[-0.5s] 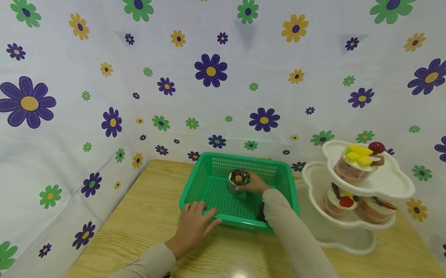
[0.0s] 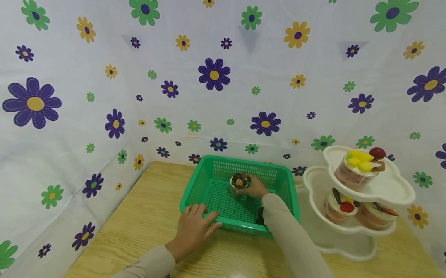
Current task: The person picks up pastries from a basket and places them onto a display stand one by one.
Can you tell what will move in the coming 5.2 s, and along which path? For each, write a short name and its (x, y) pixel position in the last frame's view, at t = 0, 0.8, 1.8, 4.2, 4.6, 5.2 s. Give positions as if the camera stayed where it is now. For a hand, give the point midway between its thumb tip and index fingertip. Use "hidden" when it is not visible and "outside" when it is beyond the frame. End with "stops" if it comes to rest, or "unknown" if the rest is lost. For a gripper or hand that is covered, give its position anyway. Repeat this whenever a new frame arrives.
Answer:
chocolate-topped dessert cup: (240, 184) (248, 170) (295, 202) hidden hidden (360, 240)
right hand: (241, 182) (251, 169) (298, 199) unknown

